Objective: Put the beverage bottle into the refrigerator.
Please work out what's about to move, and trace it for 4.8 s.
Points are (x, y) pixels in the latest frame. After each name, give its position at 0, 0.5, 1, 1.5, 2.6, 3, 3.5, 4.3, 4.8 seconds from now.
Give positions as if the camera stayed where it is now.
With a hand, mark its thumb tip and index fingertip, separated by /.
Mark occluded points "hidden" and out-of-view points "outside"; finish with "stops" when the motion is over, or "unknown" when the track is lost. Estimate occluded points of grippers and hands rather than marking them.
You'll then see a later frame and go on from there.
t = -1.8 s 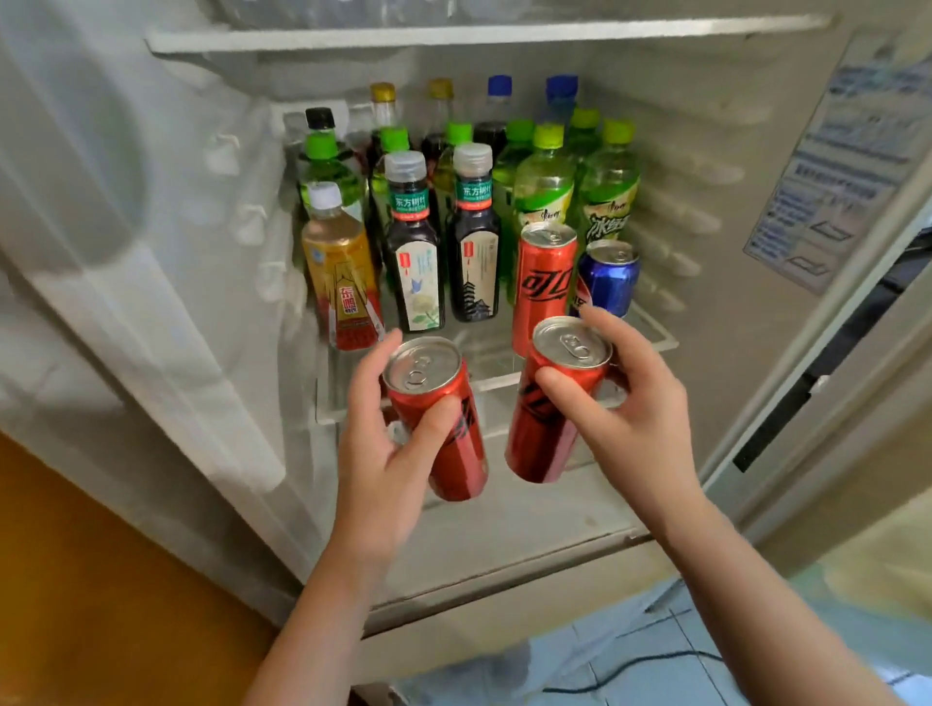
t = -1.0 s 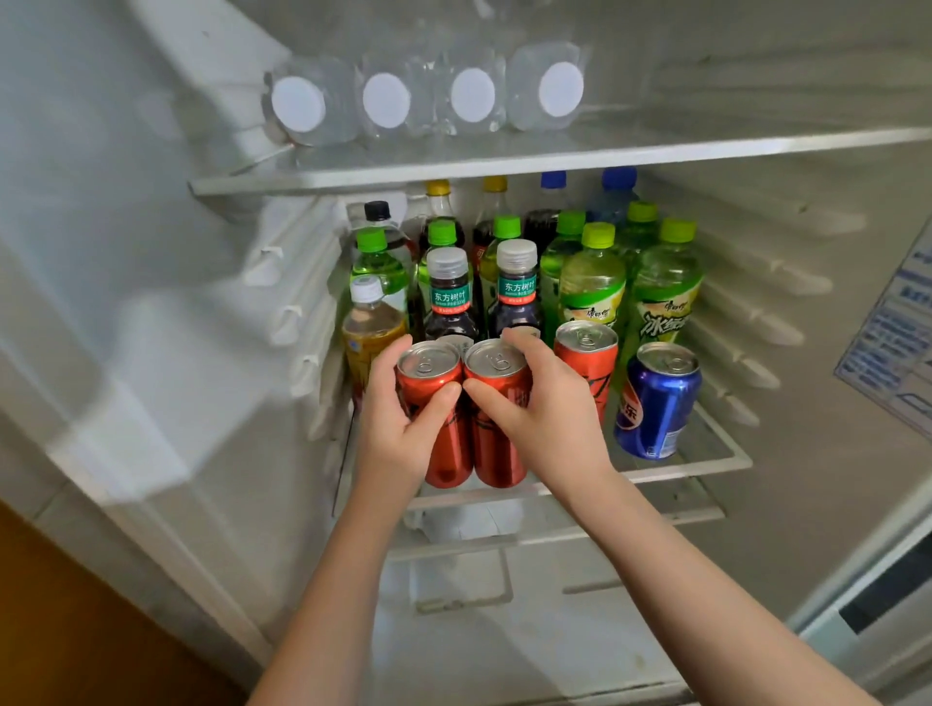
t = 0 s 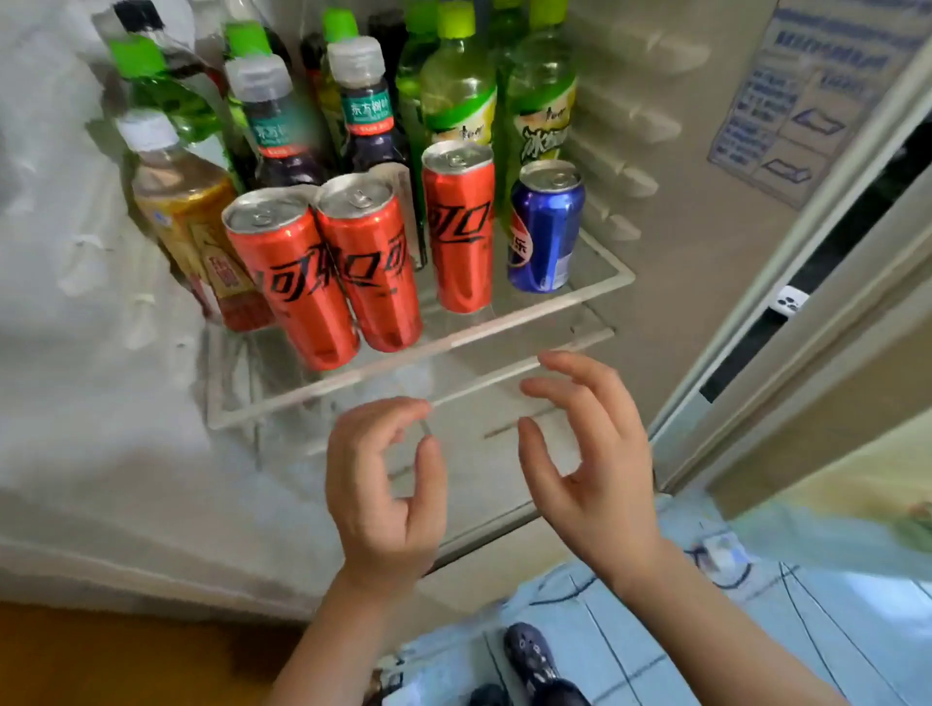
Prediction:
left hand: (419, 432)/(421, 403) outside outside outside unknown
right hand: (534, 415)/(530, 384) outside outside unknown

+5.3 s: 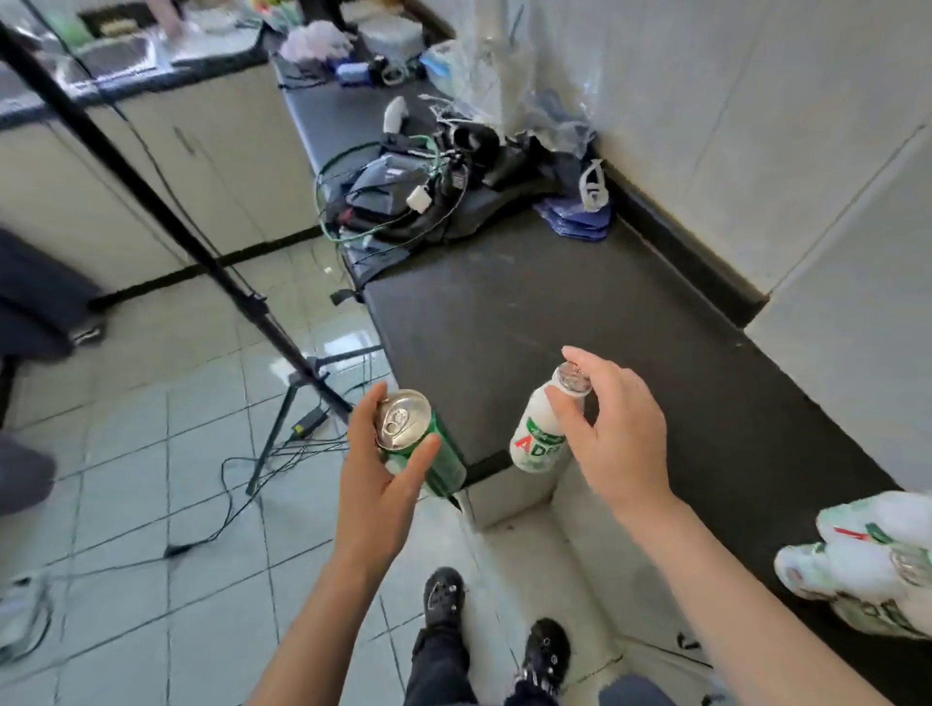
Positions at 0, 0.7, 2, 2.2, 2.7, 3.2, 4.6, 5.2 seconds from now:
green soda can: (419, 443) outside outside outside hidden hidden hidden hidden
white AD milk bottle: (548, 419) outside outside hidden outside outside outside outside
left hand: (434, 441)/(395, 383) outside unknown
right hand: (555, 389)/(562, 354) outside unknown

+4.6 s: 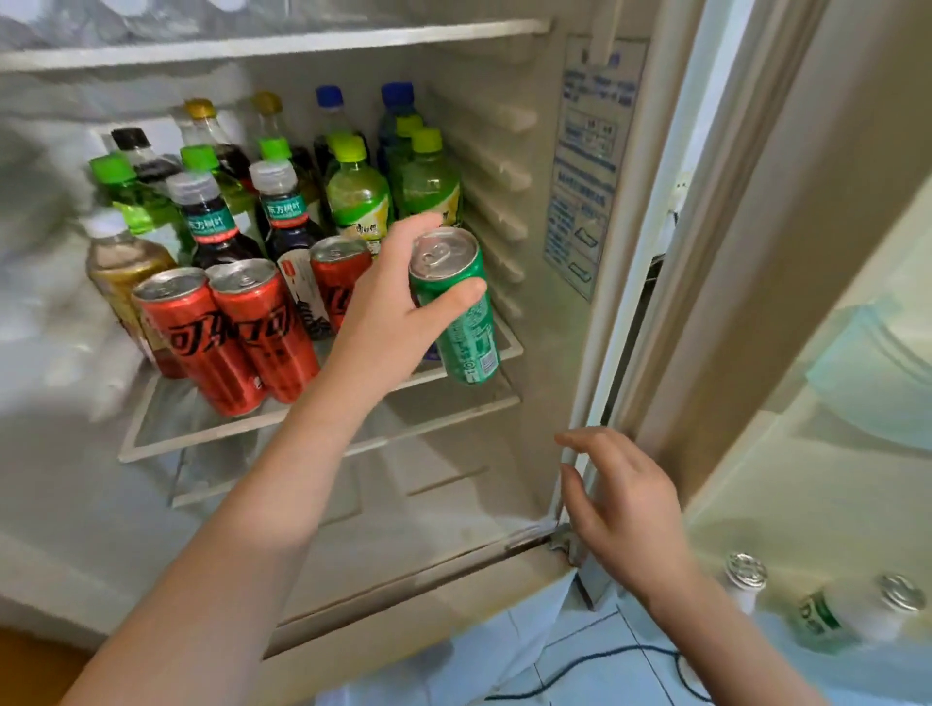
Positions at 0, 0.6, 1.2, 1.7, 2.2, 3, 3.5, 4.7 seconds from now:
green soda can: (456, 306) (500, 291) (489, 282) (500, 311) stops
left hand: (479, 285)/(449, 216) (536, 260)/(508, 214) (519, 245)/(488, 200) (583, 577)/(587, 559) outside unknown
right hand: (568, 470)/(558, 443) (575, 463)/(565, 437) (602, 486)/(589, 458) (730, 692)/(725, 656) outside unknown

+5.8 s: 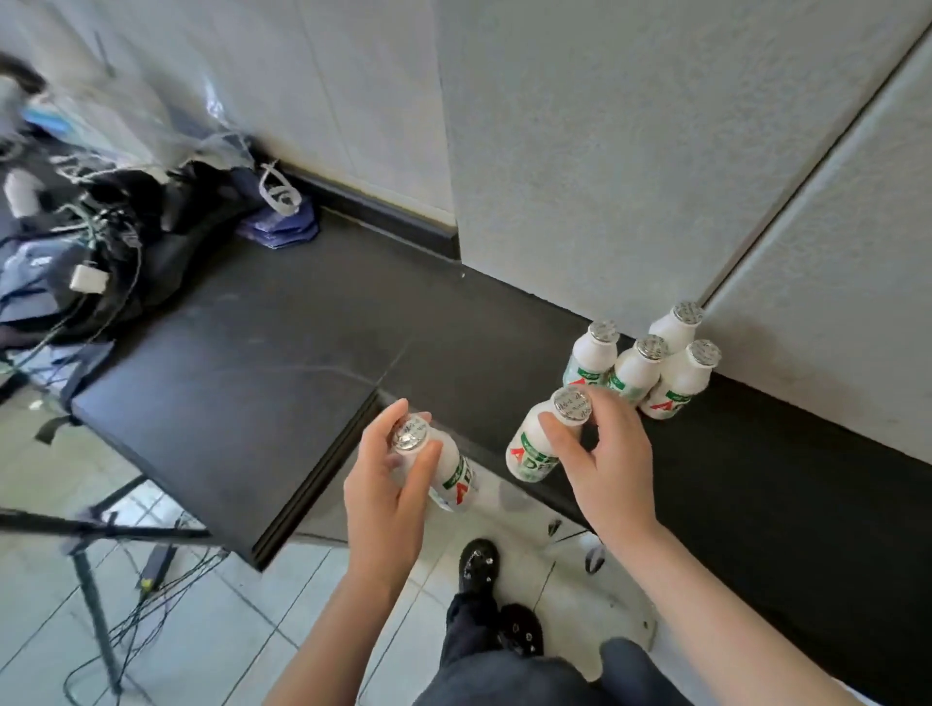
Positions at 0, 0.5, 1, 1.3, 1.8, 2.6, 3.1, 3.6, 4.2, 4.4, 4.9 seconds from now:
white AD milk bottle: (435, 461) outside hidden hidden hidden hidden hidden hidden hidden hidden hidden
white AD milk bottle: (546, 435) outside outside hidden hidden hidden hidden hidden hidden hidden hidden
left hand: (434, 445)/(415, 405) outside unknown
right hand: (545, 409)/(557, 398) (125, 676)/(162, 635) outside unknown

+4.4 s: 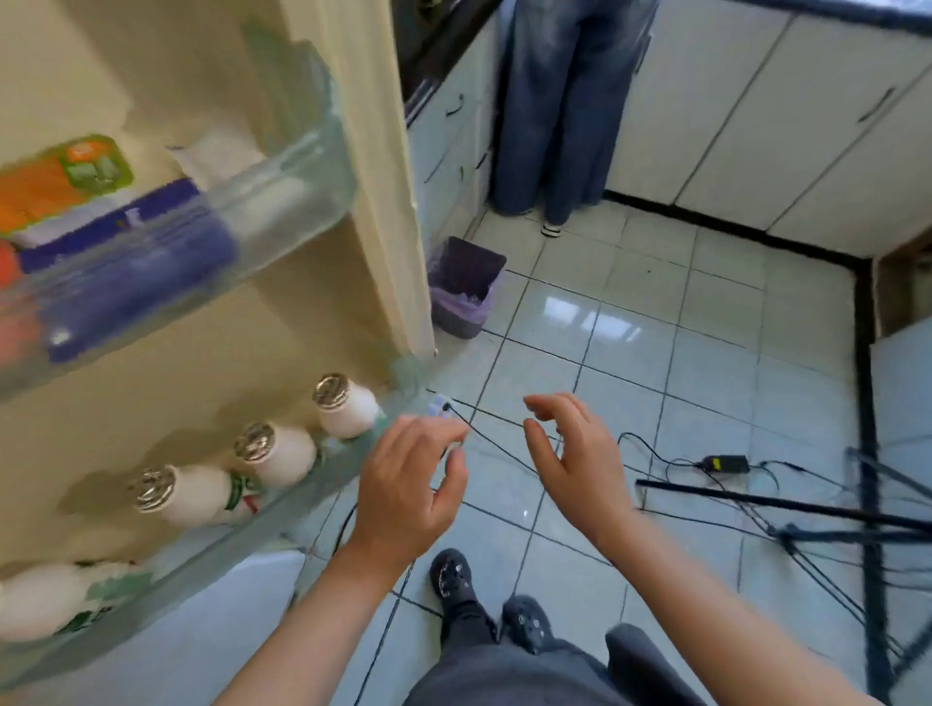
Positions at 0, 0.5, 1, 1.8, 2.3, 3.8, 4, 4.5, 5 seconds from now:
left hand: (454, 440)/(463, 424) (660, 611)/(641, 589) outside outside outside unknown
right hand: (527, 422)/(523, 405) outside outside outside unknown

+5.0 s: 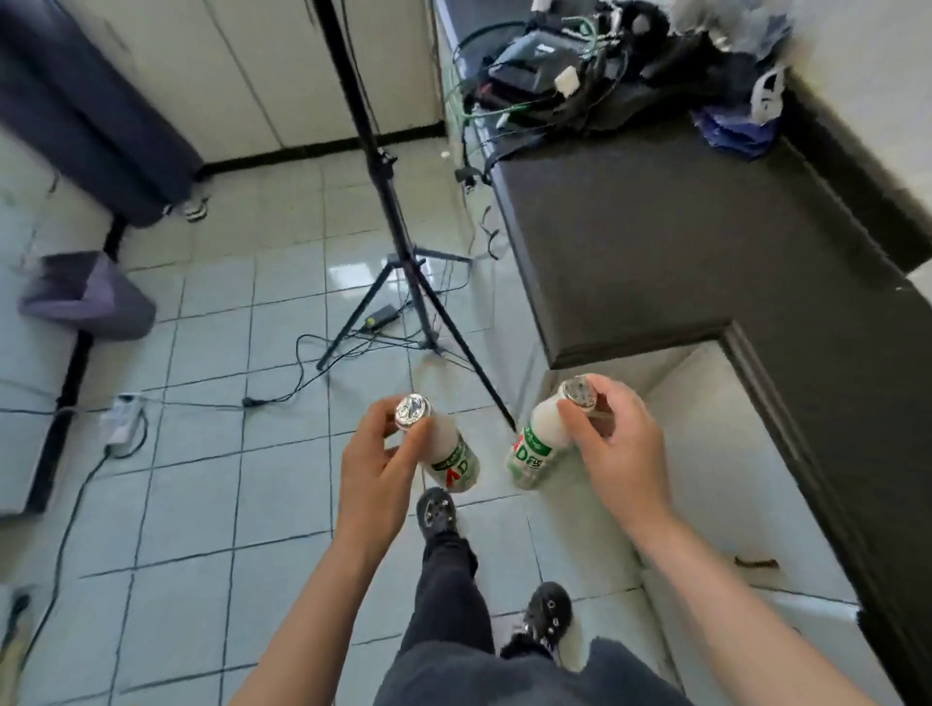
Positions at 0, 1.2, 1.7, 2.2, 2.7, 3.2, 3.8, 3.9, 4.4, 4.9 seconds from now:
white AD milk bottle: (438, 444) outside outside outside outside outside outside outside hidden hidden
white AD milk bottle: (549, 432) outside outside outside outside outside outside outside outside hidden
left hand: (426, 418)/(428, 408) outside outside outside outside outside outside outside outside (107, 492)/(92, 506)
right hand: (561, 404)/(568, 384) outside outside outside outside outside outside outside outside (219, 602)/(234, 592)

